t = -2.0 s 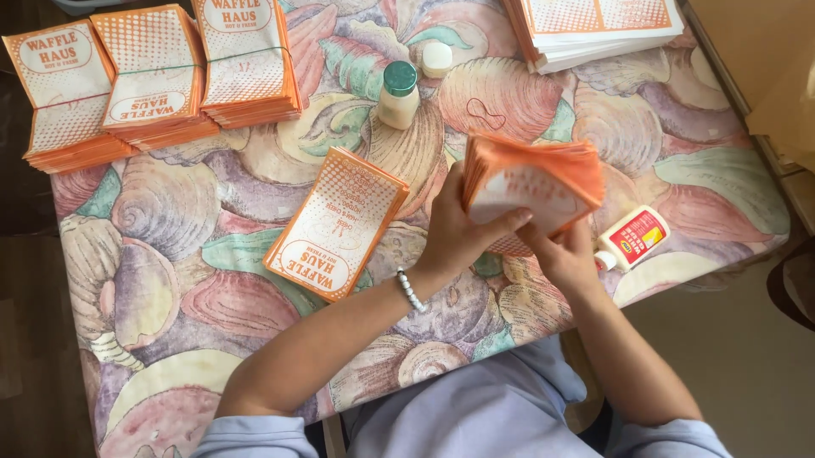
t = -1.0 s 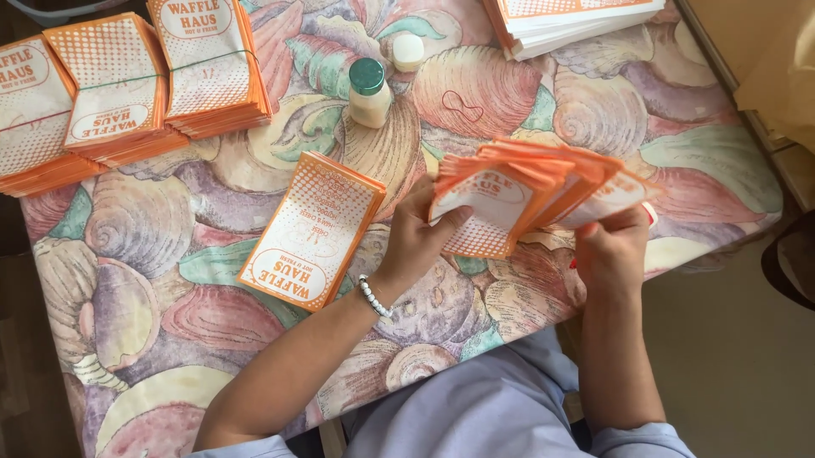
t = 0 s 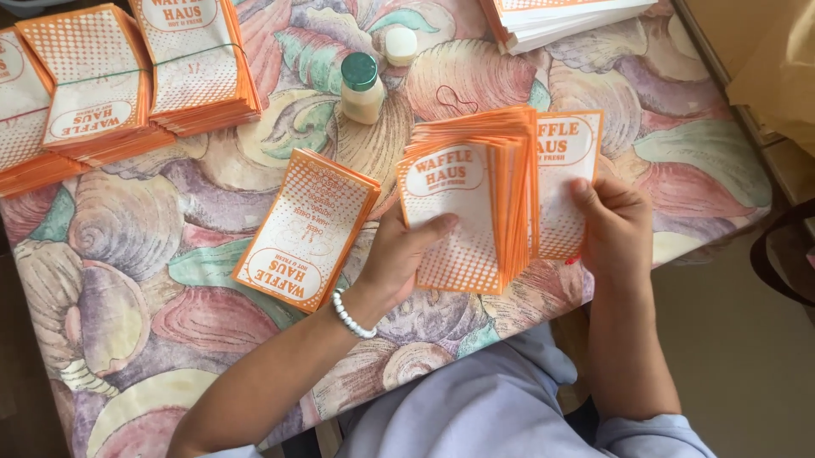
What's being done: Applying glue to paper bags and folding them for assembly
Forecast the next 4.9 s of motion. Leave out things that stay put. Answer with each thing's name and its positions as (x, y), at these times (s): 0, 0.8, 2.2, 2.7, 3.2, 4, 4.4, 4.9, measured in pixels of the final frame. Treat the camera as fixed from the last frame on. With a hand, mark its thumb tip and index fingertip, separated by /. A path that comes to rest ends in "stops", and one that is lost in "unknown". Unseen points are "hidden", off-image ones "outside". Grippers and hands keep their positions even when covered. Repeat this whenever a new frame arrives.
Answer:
thick stack of orange Waffle Haus paper bags: (469, 206) (449, 210) (440, 211) (437, 208) (436, 202) stops
left hand: (456, 216)/(451, 199) (438, 220)/(432, 200) (433, 222)/(429, 193) (432, 221)/(425, 191) (427, 219)/(421, 189) (425, 212)/(422, 187) (421, 211)/(420, 188) (428, 216)/(422, 188)
right hand: (573, 179)/(565, 188) (557, 174)/(572, 142) (558, 174)/(561, 176) (523, 213)/(539, 186) (547, 186)/(547, 154) (524, 207)/(540, 158) (518, 213)/(537, 158) (512, 213)/(523, 167)

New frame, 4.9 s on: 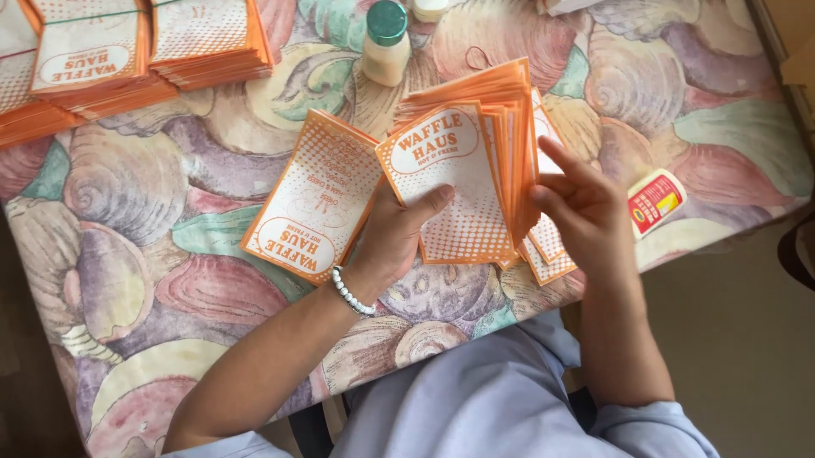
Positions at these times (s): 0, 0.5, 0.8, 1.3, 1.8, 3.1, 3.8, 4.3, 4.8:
thick stack of orange Waffle Haus paper bags: (458, 176) (455, 178) (452, 177) (455, 178) (453, 180) (462, 183) (466, 187) stops
left hand: (452, 191)/(445, 161) (451, 189)/(444, 161) (449, 190)/(443, 160) (452, 191)/(444, 162) (450, 192)/(446, 165) (454, 195)/(455, 171) stops
right hand: (541, 192)/(556, 141) (573, 167)/(591, 125) (584, 167)/(601, 150) (575, 165)/(596, 152) (582, 149)/(607, 117) (567, 156)/(596, 118) (559, 163)/(575, 122) (579, 143)/(595, 115) (596, 133)/(608, 128)

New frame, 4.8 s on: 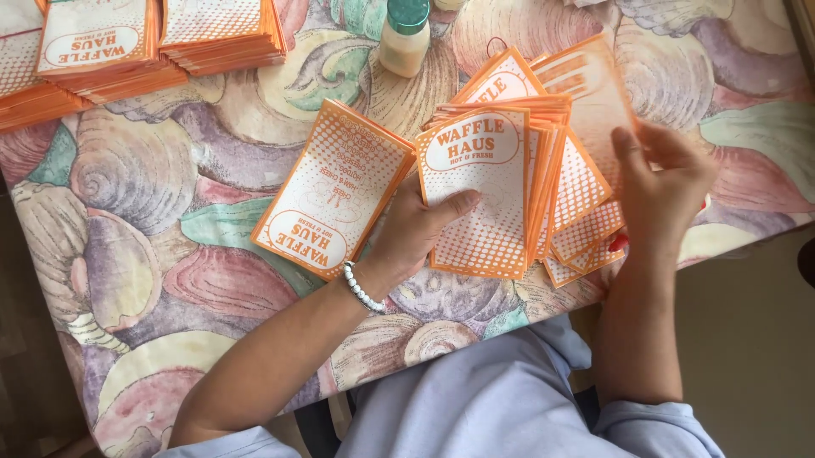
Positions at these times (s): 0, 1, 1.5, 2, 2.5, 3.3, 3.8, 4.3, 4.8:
thick stack of orange Waffle Haus paper bags: (485, 188) (486, 202) (493, 203) (498, 207) (500, 202) (487, 199) (488, 198) (485, 201) (493, 200)
left hand: (477, 196)/(476, 172) (479, 208)/(480, 177) (485, 209)/(489, 180) (490, 216)/(497, 184) (493, 213)/(498, 183) (483, 205)/(485, 173) (481, 205)/(483, 173) (481, 206)/(483, 179) (482, 208)/(484, 180)
right hand: (624, 130)/(637, 125) (675, 116)/(664, 122) (634, 186)/(650, 180) (622, 168)/(618, 129) (636, 161)/(629, 180) (617, 187)/(618, 139) (617, 170)/(616, 130) (653, 160)/(683, 135) (592, 188)/(610, 128)

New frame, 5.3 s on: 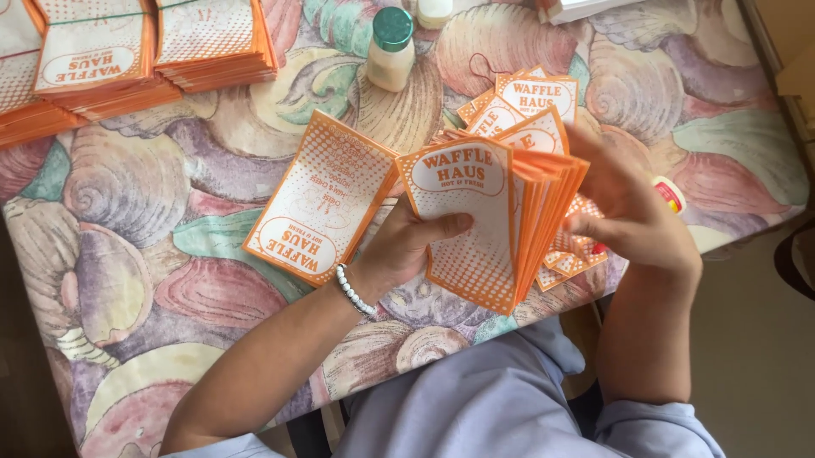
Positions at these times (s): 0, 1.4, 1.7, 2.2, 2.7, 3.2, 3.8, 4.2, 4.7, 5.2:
thick stack of orange Waffle Haus paper bags: (481, 221) (472, 206) (471, 201) (471, 206) (472, 204) (475, 202) (473, 206) (473, 211) stops
orange and white paper bag: hidden hidden hidden hidden hidden hidden hidden (566, 180) (612, 159) (632, 184)
right hand: (579, 229)/(566, 136) (561, 204)/(594, 133) (600, 142)/(656, 93) (611, 178)/(631, 167) (561, 205)/(588, 160) (575, 193)/(576, 148) (610, 154)/(608, 122) (581, 205)/(582, 158) (653, 172)/(649, 192) (574, 210)/(566, 207)

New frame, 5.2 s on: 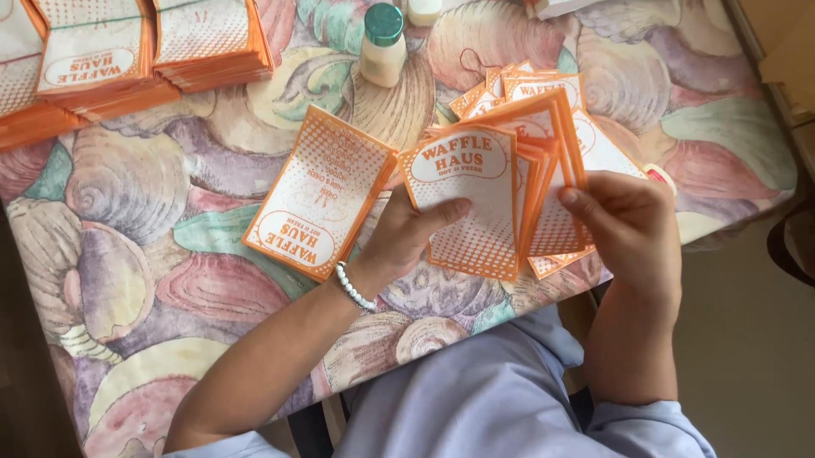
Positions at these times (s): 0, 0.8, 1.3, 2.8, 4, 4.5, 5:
thick stack of orange Waffle Haus paper bags: (471, 200) (474, 194) (470, 189) (466, 182) (454, 172) stops
left hand: (469, 205)/(473, 175) (470, 201)/(473, 172) (466, 197)/(469, 171) (461, 187)/(463, 166) (453, 180)/(454, 154) (455, 174)/(456, 157) (455, 182)/(455, 155)
right hand: (566, 191)/(558, 189) (579, 176)/(603, 156) (555, 168)/(556, 143) (577, 139)/(590, 139) (581, 136)/(599, 114) (532, 158)/(546, 149) (537, 172)/(541, 143)

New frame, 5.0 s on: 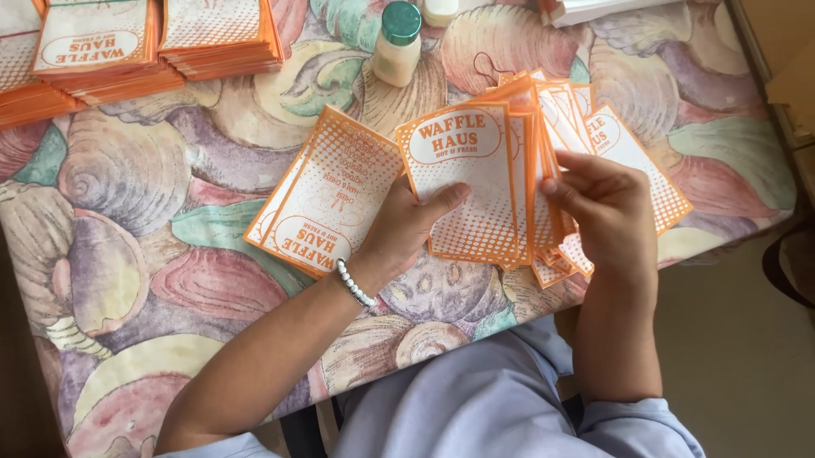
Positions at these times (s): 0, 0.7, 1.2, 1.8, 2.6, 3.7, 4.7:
orange and white paper bag: hidden hidden hidden hidden hidden (552, 174) (554, 146)
right hand: (550, 182)/(555, 154) (549, 174)/(569, 159) (586, 134)/(606, 112) (573, 153)/(584, 150) (598, 130)/(611, 109) (548, 163)/(549, 132) (586, 142)/(603, 116)

